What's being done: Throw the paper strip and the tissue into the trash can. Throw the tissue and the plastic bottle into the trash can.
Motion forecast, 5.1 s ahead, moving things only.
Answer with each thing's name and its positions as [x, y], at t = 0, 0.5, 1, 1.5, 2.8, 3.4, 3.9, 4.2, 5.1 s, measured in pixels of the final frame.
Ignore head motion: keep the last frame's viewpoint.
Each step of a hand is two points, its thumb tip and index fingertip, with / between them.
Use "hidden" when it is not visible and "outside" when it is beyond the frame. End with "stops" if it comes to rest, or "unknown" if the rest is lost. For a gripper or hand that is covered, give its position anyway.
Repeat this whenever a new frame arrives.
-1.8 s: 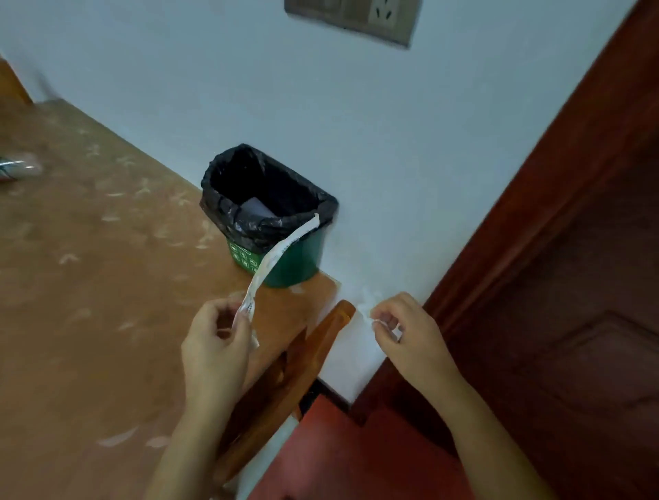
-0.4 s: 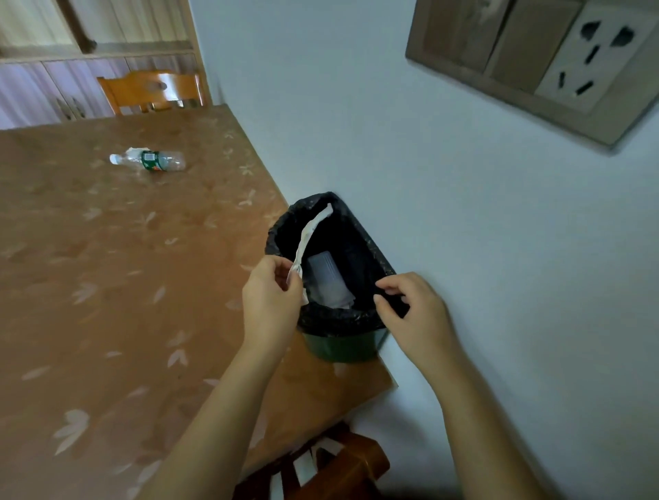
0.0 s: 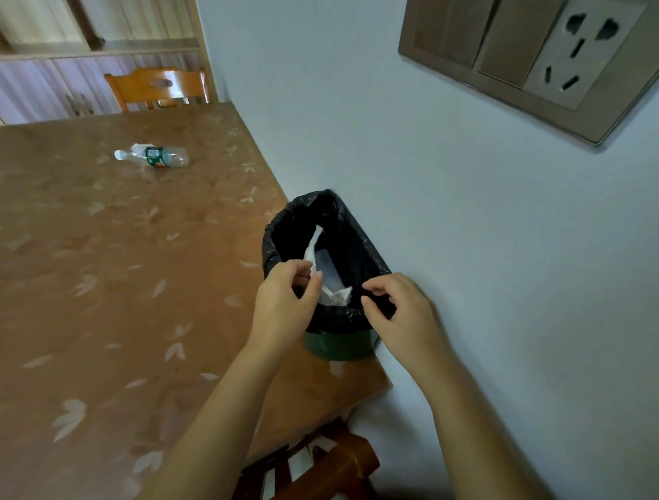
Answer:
long white paper strip: [312, 256] [300, 247] [300, 247] hidden hidden hidden hidden hidden hidden
left hand: [318, 269]/[314, 262] [178, 377]/[171, 368] outside unknown
right hand: [364, 296]/[361, 286] [243, 316]/[239, 306] outside unknown

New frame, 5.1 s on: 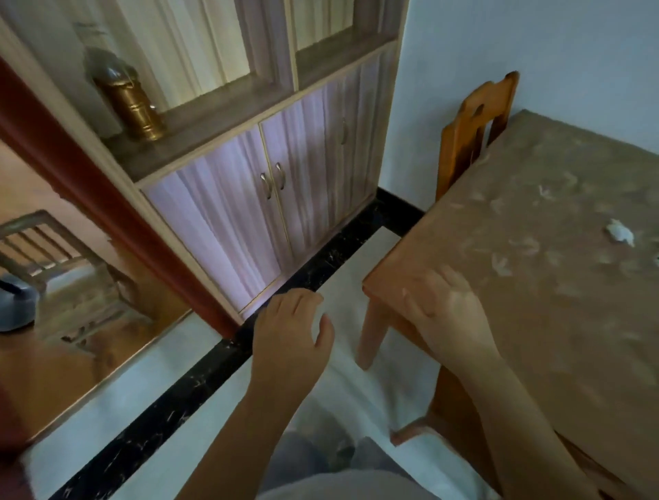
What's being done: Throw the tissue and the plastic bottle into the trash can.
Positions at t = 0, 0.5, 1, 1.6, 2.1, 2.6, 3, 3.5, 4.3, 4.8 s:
crumpled white tissue: [620, 232] [620, 232] [620, 232] [620, 232] [620, 235] [598, 245] [585, 240] [524, 229] [485, 307] hidden
clear plastic bottle with green label: outside outside outside outside outside outside [638, 257] [574, 261] [569, 375] hidden
left hand: [323, 315]/[319, 309] [387, 193]/[386, 198] [514, 199]/[518, 193] [617, 213]/[619, 206] [610, 241]/[621, 232] [586, 245]/[595, 241] [574, 238]/[583, 235] [523, 225]/[526, 227] [483, 300]/[486, 304] unknown
right hand: [408, 292]/[415, 281] [453, 232]/[461, 222] [590, 257]/[607, 250] outside outside [658, 259]/outside [632, 284]/outside [582, 286]/[602, 287] [532, 414]/[567, 424] unknown

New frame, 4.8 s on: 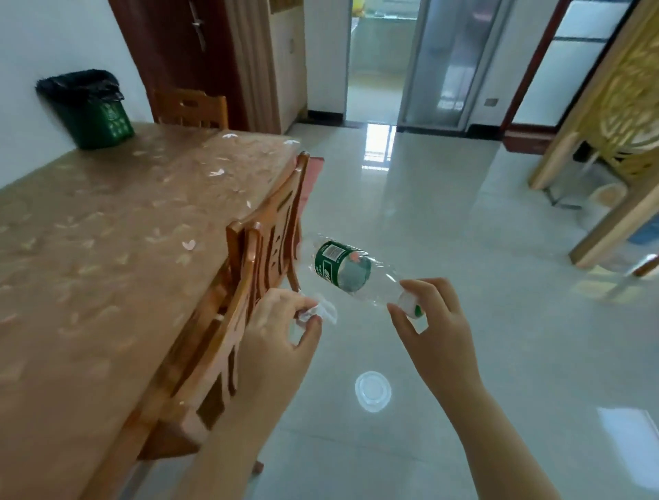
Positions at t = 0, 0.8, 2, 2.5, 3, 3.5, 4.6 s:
crumpled white tissue: [318, 311] [380, 187] [350, 92] [309, 63] [272, 52] [238, 58] [133, 66]
clear plastic bottle with green label: [355, 273] [416, 190] [364, 98] [319, 71] [277, 58] [233, 58] [119, 52]
left hand: [319, 312]/[311, 304] [379, 189]/[378, 186] [350, 89]/[349, 95] [310, 60]/[308, 65] [273, 49]/[270, 54] [239, 57]/[236, 58] [137, 71]/[134, 62]
right hand: [394, 305]/[403, 287] [431, 201]/[434, 189] [373, 100]/[373, 93] [327, 70]/[326, 64] [284, 53]/[283, 51] [241, 54]/[238, 49] [119, 37]/[111, 39]

